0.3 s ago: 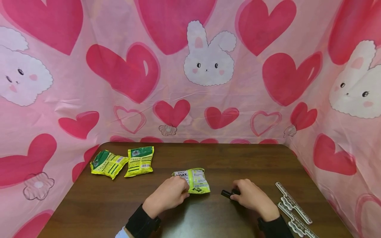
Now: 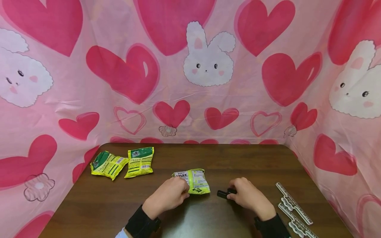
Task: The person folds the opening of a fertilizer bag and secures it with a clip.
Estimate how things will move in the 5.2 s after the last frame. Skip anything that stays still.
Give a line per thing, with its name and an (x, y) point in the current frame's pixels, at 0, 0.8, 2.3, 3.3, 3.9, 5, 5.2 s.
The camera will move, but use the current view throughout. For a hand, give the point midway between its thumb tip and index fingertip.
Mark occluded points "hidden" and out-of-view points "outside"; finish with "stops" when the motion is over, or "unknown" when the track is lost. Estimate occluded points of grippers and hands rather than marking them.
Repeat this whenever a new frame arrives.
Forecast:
silver and lime-green fertilizer bag: (192, 181) (193, 182) (194, 185) (195, 193) (195, 194) (195, 197) (195, 197)
black bag clip: (228, 194) (222, 188) (211, 190) stops
left hand: (185, 199) (188, 196) (189, 195) (190, 196) (189, 195) (189, 192) (189, 192)
right hand: (225, 197) (220, 192) (209, 195) stops

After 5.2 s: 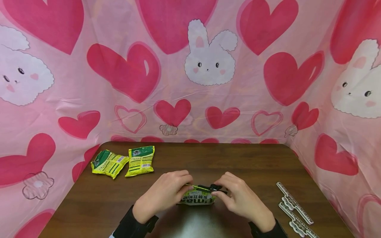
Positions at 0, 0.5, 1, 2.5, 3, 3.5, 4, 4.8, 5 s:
black bag clip: (212, 188) (210, 189) (209, 188) (207, 189) (207, 189) (207, 190) (206, 190) stops
right hand: (209, 193) (207, 194) (206, 193) (203, 194) (203, 195) (203, 195) (202, 196) (202, 194) (202, 197)

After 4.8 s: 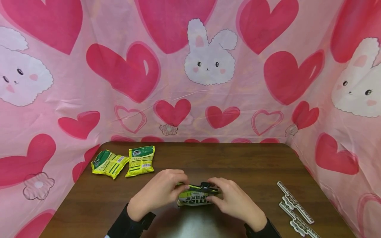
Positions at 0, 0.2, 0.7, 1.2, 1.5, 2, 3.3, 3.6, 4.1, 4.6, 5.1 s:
black bag clip: (204, 188) (203, 188) (203, 190) (204, 195) (203, 200) (201, 207) (194, 224) (190, 219) (187, 201) (183, 185) (188, 183)
left hand: (186, 192) (185, 191) (186, 196) (187, 202) (187, 204) (187, 207) (186, 220) (187, 213) (192, 211) (196, 215) (196, 214)
right hand: (202, 193) (202, 197) (202, 200) (201, 204) (201, 207) (199, 216) (202, 205) (203, 208) (206, 209) (208, 205) (203, 207)

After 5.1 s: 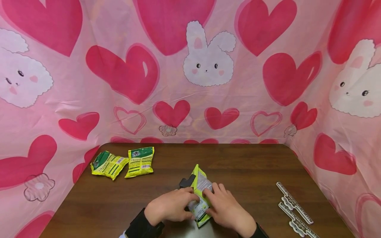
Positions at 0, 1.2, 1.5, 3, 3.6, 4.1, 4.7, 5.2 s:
silver and lime-green fertilizer bag: (201, 195) (204, 191) (204, 191) (208, 180) (210, 176) (210, 174) (211, 169) (212, 166)
black bag clip: (187, 183) (196, 177) (196, 177) (202, 166) (204, 163) (204, 161) (206, 156) (206, 154)
left hand: (195, 214) (194, 219) (193, 219) (184, 222) (184, 223) stops
right hand: (202, 208) (206, 202) (205, 211) (202, 205) (203, 203) (203, 200) (204, 195) (204, 190)

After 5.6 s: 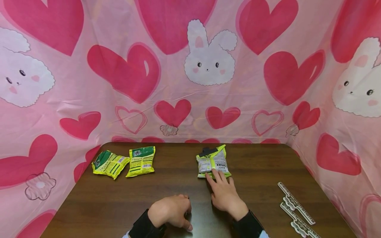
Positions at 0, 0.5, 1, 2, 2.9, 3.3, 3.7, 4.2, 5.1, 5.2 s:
yellow and green fertilizer bag: (142, 161) (142, 161) (142, 161) (142, 161) (142, 161) (141, 162) (143, 163) (146, 166) (149, 171) (149, 171)
left hand: (187, 224) (187, 225) (187, 224) (189, 205) (159, 168) (150, 169) (151, 172) (153, 175) (158, 179) (158, 179)
right hand: (205, 187) (205, 183) (205, 183) (202, 200) stops

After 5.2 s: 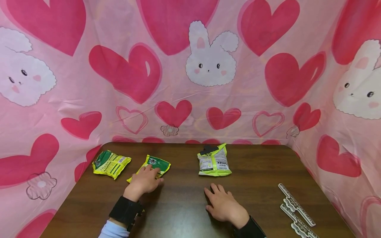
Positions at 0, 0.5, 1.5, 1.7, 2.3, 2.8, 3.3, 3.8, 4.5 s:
yellow and green fertilizer bag: (149, 171) (151, 173) (156, 180) (156, 180) (160, 183) (165, 187) (170, 192) (174, 196) (180, 202)
left hand: (158, 179) (160, 183) (163, 184) (164, 185) (169, 190) (175, 197) (180, 203) (184, 210) (187, 216)
right hand: (203, 203) (203, 203) (203, 203) (203, 203) (203, 203) (203, 203) (203, 203) (203, 203) (194, 205)

